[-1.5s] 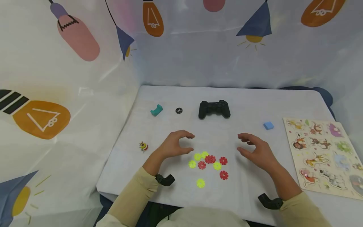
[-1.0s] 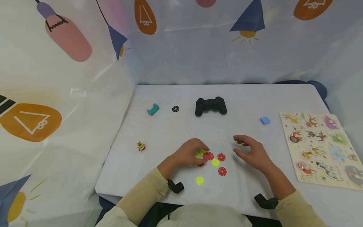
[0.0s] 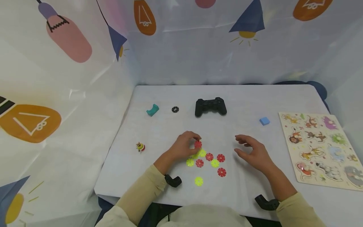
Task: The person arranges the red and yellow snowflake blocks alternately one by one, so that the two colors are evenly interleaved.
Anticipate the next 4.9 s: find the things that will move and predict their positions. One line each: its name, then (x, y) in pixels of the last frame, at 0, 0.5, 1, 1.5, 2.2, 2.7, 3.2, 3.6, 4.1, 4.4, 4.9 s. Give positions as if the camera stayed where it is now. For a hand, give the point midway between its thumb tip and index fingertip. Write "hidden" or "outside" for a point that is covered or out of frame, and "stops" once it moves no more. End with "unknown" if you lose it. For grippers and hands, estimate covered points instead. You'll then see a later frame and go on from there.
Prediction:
red snowflake block: (198, 145) (173, 137) stops
yellow snowflake block: (202, 153) (202, 153) (202, 153) (202, 154) (193, 136) (180, 136) stops
red snowflake block: (209, 156) (209, 156) (209, 156) (209, 156) (209, 156) (209, 156) (209, 156) (209, 156) (209, 156) (205, 146) (188, 135)
left hand: (200, 145) (174, 136) stops
right hand: (238, 145) (234, 145) (211, 148) (201, 155) (192, 137) (179, 136) (185, 139) (205, 157) (206, 159) (201, 147) (185, 134)

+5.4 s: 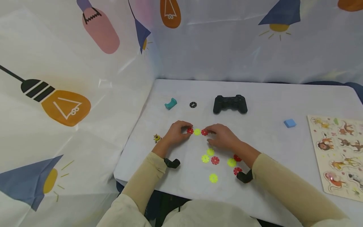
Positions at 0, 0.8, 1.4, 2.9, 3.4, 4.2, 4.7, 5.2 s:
yellow snowflake block: (210, 152) (211, 150) (213, 132) stops
red snowflake block: (215, 160) (215, 160) (215, 160) (223, 131) stops
yellow snowflake block: (231, 163) (231, 163) (231, 163) (231, 163) (231, 163) (231, 163) (230, 154) (230, 132)
right hand: (207, 138) (209, 151) (211, 132) (223, 131) (227, 137) (233, 165) (230, 156) (230, 133)

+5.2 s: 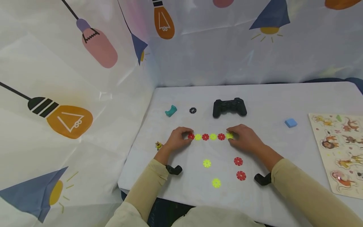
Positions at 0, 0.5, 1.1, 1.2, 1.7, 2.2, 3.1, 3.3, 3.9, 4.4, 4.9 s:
red snowflake block: (238, 161) (238, 161) (240, 150) (242, 142) (241, 136) hidden hidden (240, 137) stops
yellow snowflake block: (207, 163) (207, 163) (207, 163) (207, 163) (207, 163) (207, 163) (227, 144) (250, 133) (251, 136) stops
right hand: (231, 136) (236, 150) (240, 153) (242, 145) (241, 137) (232, 147) (226, 146) (249, 133) (251, 137) (240, 172) (242, 176)

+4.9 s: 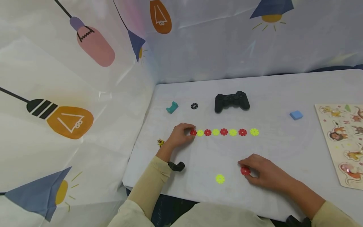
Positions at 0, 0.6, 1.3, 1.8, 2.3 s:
red snowflake block: (245, 170) (266, 132) stops
yellow snowflake block: (220, 179) (220, 179) (220, 179) (219, 178) (278, 132)
right hand: (245, 172) (268, 133) (225, 171) (217, 182) (279, 134)

